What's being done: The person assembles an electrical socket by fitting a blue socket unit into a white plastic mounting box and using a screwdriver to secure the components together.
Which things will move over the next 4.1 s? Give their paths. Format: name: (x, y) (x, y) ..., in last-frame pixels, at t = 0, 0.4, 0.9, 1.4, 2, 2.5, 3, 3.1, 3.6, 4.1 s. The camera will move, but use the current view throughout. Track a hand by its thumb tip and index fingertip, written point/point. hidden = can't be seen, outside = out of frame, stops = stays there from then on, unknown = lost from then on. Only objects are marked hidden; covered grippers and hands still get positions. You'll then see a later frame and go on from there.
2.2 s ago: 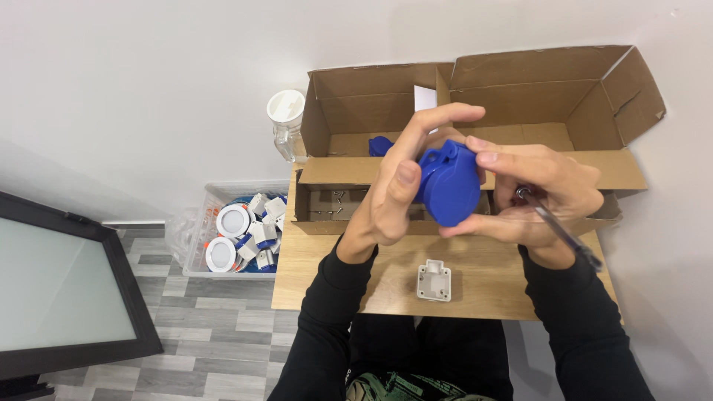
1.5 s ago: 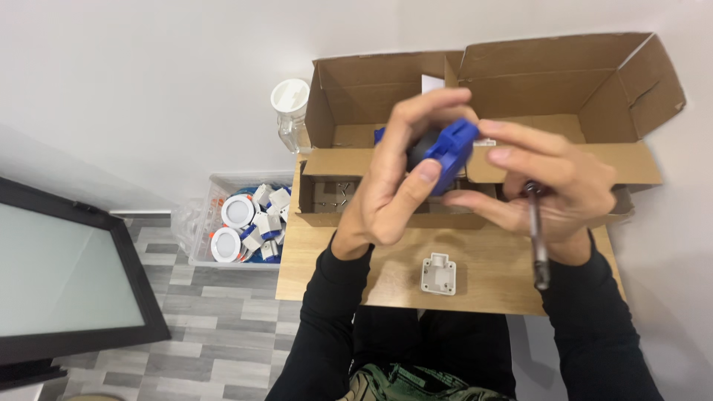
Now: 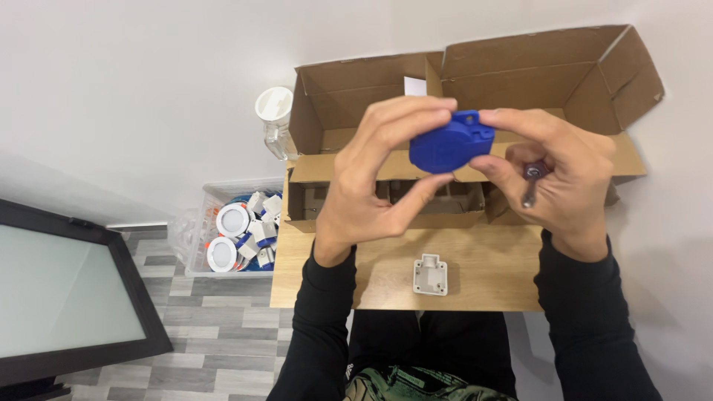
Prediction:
blue socket unit with flip lid: (450, 143) (422, 130) (343, 145) stops
white plastic mounting box: (430, 276) (430, 276) (423, 282) (417, 256) (464, 169) (466, 180) (470, 199) (472, 205) (477, 215) (482, 212)
orange-handled screwdriver: (534, 178) (512, 179) (442, 265) (451, 246) (529, 222) (537, 238) (544, 247) (545, 253) (551, 260) (556, 259)
left hand: (456, 177)/(442, 117) (421, 153)/(415, 105) (377, 118)/(362, 97) (374, 102)/(362, 90) (467, 197)/(473, 121) (457, 243)/(466, 139) (435, 234)/(476, 148) (435, 234)/(476, 152) (444, 245)/(480, 165) (446, 252)/(482, 162)
right hand: (472, 160)/(491, 116) (452, 157)/(470, 117) (427, 305)/(418, 257) (434, 279)/(417, 246) (465, 200)/(481, 153) (465, 218)/(502, 172) (456, 235)/(517, 187) (453, 241)/(518, 193) (454, 259)/(527, 207) (462, 256)/(534, 198)

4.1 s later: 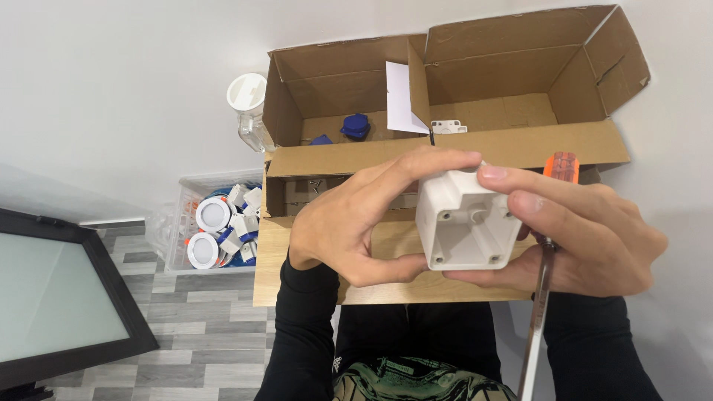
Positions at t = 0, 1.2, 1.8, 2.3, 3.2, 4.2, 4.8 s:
white plastic mounting box: (468, 221) (464, 217) (462, 209) (466, 213) (465, 211) (436, 170) (440, 183)
orange-handled screwdriver: (546, 265) (544, 263) (542, 265) (548, 266) (549, 263) (526, 230) (530, 229)
left hand: (429, 258)/(467, 162) (437, 268)/(465, 160) (436, 267)/(454, 142) (441, 274)/(462, 160) (446, 276)/(460, 158) (454, 218)/(414, 115) (450, 212)/(430, 143)
right hand: (446, 260)/(523, 200) (446, 253)/(514, 221) (454, 248)/(519, 226) (452, 250)/(523, 223) (451, 250)/(527, 215) (445, 219)/(519, 167) (467, 197)/(517, 171)

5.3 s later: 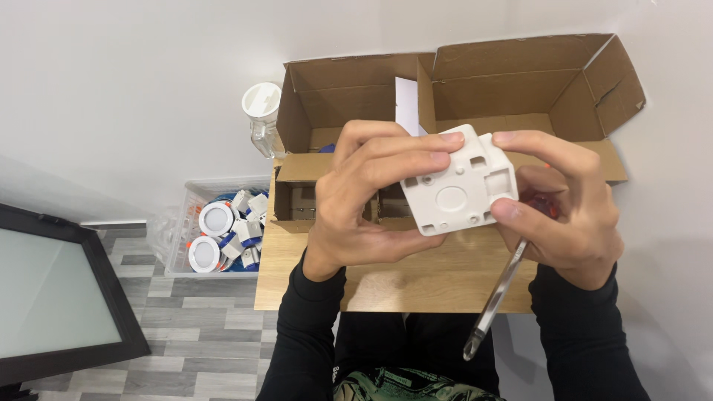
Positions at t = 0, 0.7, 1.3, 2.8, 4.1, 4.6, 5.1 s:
orange-handled screwdriver: (522, 242) (515, 245) (509, 249) (507, 241) (513, 248) stops
left hand: (464, 217)/(443, 161) (469, 221)/(437, 166) (464, 214)/(443, 170) (451, 202)/(422, 201) (446, 205)/(426, 205) stops
right hand: (501, 190)/(497, 199) (480, 217)/(513, 151) (501, 218)/(507, 137) (512, 176)/(510, 200) (498, 196)/(502, 130) stops

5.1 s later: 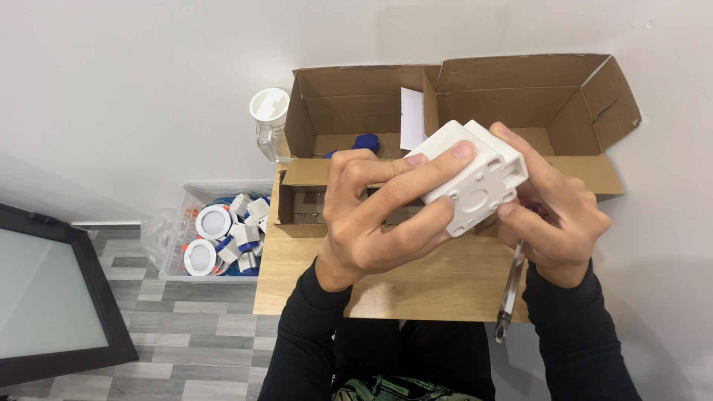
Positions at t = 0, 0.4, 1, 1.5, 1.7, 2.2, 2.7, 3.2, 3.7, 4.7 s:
white plastic mounting box: (468, 176) (467, 177) (467, 179) (481, 174) (486, 173) (495, 167) (502, 154) (490, 117) (526, 137) (521, 233)
orange-handled screwdriver: (519, 252) (521, 252) (525, 253) (524, 252) (523, 251) (521, 250) (544, 215) (517, 152) (552, 142) (432, 287)
left hand: (457, 203)/(441, 206) (457, 202)/(441, 205) (458, 197)/(439, 204) (454, 190)/(438, 198) (460, 186)/(436, 195) (452, 181)/(437, 196) (469, 185)/(450, 157) (460, 149)/(455, 132) (468, 203)/(469, 215) outside
right hand: (507, 199)/(510, 137) (503, 200)/(511, 137) (508, 185)/(511, 205) (517, 183)/(522, 208) (521, 183)/(526, 211) (523, 181)/(528, 210) (497, 186)/(515, 167) (480, 148)/(491, 117) (511, 139)/(518, 130) (412, 294)/(413, 284)

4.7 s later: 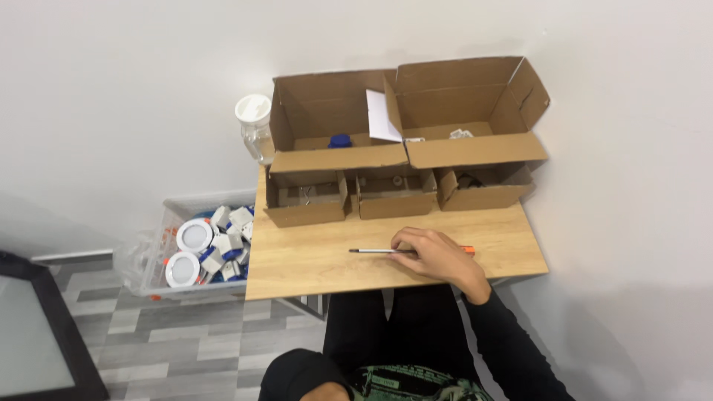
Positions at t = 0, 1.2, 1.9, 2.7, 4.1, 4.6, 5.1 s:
orange-handled screwdriver: (412, 251) (435, 242) (430, 242) (422, 238) (430, 232) stops
assembled white and blue socket: hidden (218, 246) (204, 254) (316, 272) (370, 255) stops
left hand: (435, 376)/(476, 368) (231, 241)/(210, 238) (199, 254)/(194, 257) (319, 274)/(310, 244) (372, 265)/(367, 237) (365, 263)/(355, 248) (369, 263)/(361, 253)
right hand: (396, 259)/(395, 251) (431, 244)/(414, 239) (424, 244)/(420, 238) (405, 247)/(403, 238) (369, 273)/(377, 241) stops

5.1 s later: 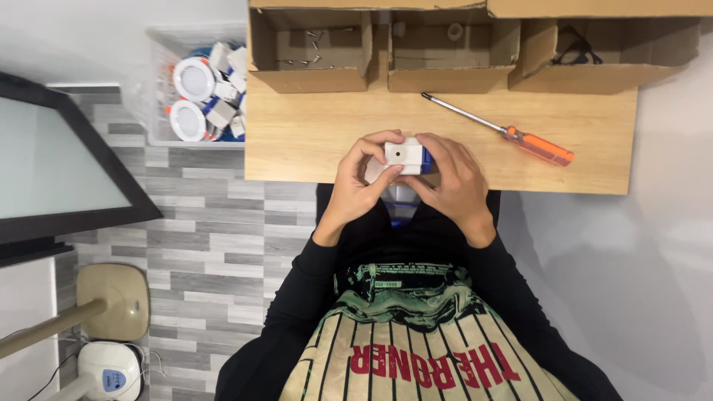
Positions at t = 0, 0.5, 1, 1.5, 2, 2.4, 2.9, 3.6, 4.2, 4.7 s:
orange-handled screwdriver: (500, 129) (500, 129) (500, 129) (500, 129) (500, 129) (507, 132) (559, 168) (534, 196) (522, 203) (522, 200)
assembled white and blue socket: (407, 157) (411, 160) (410, 160) (410, 161) (416, 160) (420, 161) stops
small white cable gland cap: (398, 154) (404, 158) (401, 159) (409, 75) (434, 40) (434, 40) hidden hidden hidden hidden
left hand: (403, 169)/(394, 154) (407, 171)/(388, 163) (406, 167)/(409, 150) (425, 93)/(401, 91) (436, 150)/(431, 132) (441, 192)/(430, 144) (442, 189)/(430, 146) (437, 179)/(433, 146) stops
right hand: (400, 175)/(419, 137) (404, 176)/(423, 140) (401, 175)/(423, 141) (398, 177)/(425, 143) (413, 193)/(442, 143) (526, 156)/(559, 141) (605, 186)/(619, 190) (598, 201)/(599, 197) (568, 199)/(558, 204) (556, 219)/(566, 206)

